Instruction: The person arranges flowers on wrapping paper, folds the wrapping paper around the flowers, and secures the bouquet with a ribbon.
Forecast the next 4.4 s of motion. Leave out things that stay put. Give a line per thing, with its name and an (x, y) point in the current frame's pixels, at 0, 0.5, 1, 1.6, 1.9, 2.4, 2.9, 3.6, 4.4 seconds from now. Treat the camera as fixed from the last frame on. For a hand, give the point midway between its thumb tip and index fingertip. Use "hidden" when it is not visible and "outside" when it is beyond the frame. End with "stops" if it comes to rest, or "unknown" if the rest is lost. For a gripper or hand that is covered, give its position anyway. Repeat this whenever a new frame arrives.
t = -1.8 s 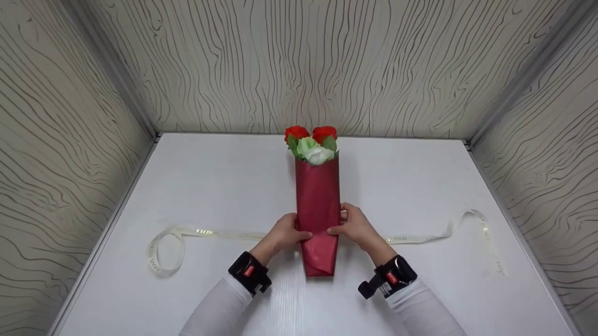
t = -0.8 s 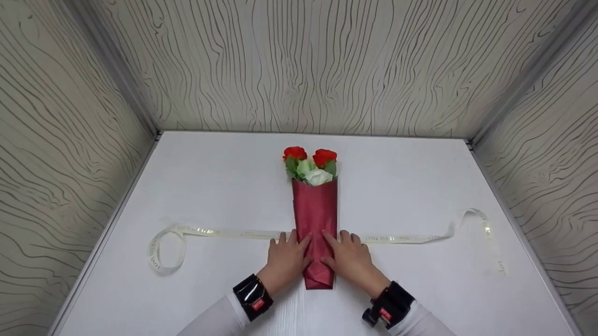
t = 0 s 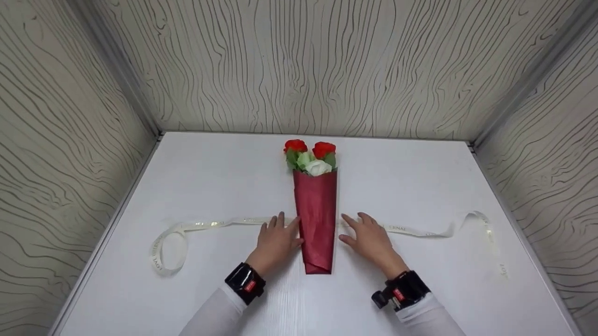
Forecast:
left hand: (307, 237) (268, 239) (266, 234) (220, 235) (216, 233) (218, 220) (211, 199) (208, 175) (224, 140)
right hand: (350, 234) (405, 244) (412, 234) (447, 236) (445, 228) (450, 226) (456, 211) (471, 192) (454, 140)

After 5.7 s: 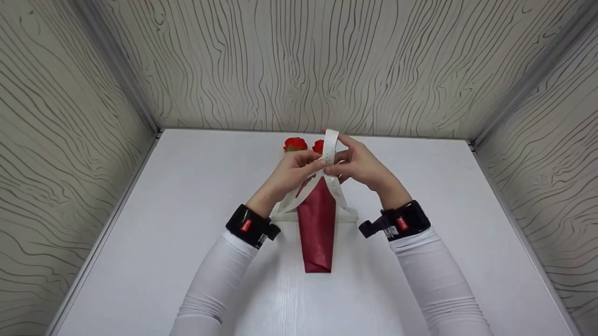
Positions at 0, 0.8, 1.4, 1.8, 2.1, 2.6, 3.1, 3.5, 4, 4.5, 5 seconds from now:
cream printed ribbon: (314, 182) (328, 197) (331, 185) (325, 184) (324, 184) (325, 184) (322, 174) (319, 174) (317, 178) (315, 193) (313, 207)
left hand: (333, 170) (332, 175) (319, 178) (317, 178) (313, 182) (328, 195) (317, 192) (291, 182) (253, 174) (212, 177) (187, 190)
right hand: (331, 160) (332, 177) (340, 173) (339, 174) (341, 172) (340, 172) (343, 178) (363, 187) (391, 182) (408, 191) (422, 202)

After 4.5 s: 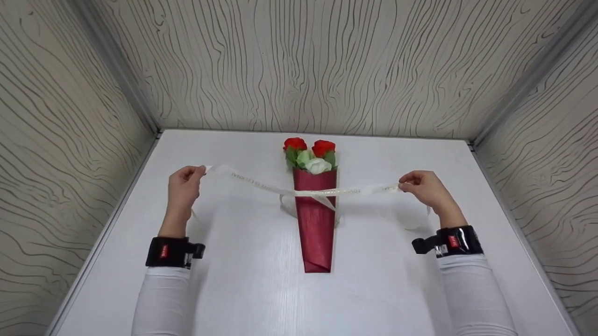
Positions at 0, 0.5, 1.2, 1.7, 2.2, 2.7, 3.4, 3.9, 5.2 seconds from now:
cream printed ribbon: (315, 193) (312, 207) (317, 208) (318, 209) (318, 210) (318, 212) (316, 217) (317, 217) (313, 222)
left hand: (212, 178) (187, 190) (188, 199) (259, 205) (301, 228) (289, 222) (271, 229) (263, 237) (286, 235)
right hand: (407, 191) (421, 201) (445, 212) (379, 206) (357, 221) (363, 220) (378, 223) (386, 217) (366, 226)

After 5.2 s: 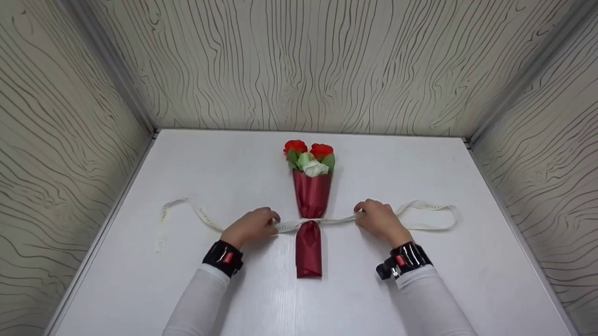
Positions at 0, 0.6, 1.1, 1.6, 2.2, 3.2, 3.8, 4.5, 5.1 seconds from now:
left hand: (284, 234) (281, 250) (298, 242) (318, 215) (318, 213) (315, 215) (321, 225) (324, 229) (325, 230)
right hand: (364, 224) (369, 228) (369, 228) (370, 228) (424, 217) (413, 219) (417, 218) (395, 179) (313, 178)

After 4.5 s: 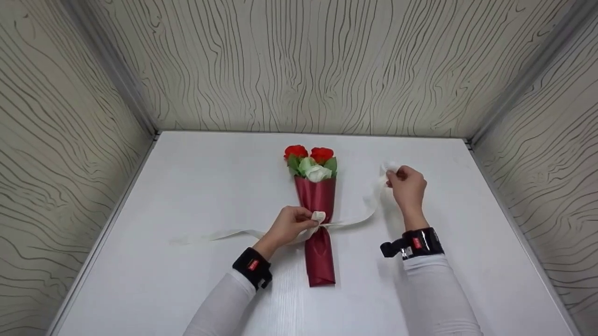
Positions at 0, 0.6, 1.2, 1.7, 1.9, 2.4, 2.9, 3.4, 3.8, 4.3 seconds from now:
left hand: (325, 231) (326, 232) (324, 227) (324, 218) (308, 211) (278, 213) (266, 215) (282, 214) (301, 235) (334, 245)
right hand: (395, 181) (313, 180) (320, 190) (325, 212) (328, 210) (334, 207) stops

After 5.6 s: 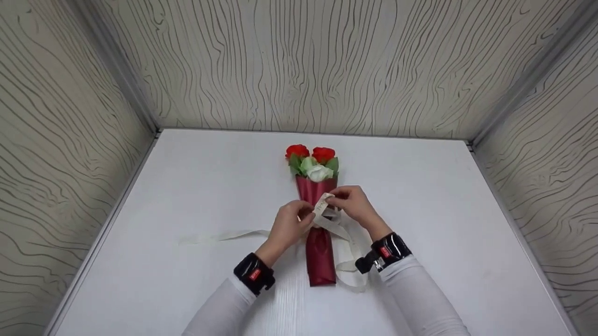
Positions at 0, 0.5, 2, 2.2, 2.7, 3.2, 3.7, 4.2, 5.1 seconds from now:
left hand: (322, 221) (326, 209) (311, 211) (310, 211) (311, 212) (311, 212) (314, 214) (315, 217) (325, 245)
right hand: (334, 206) (326, 206) (343, 236) (341, 235) (337, 235) (333, 222) (336, 229) (334, 225) (338, 209)

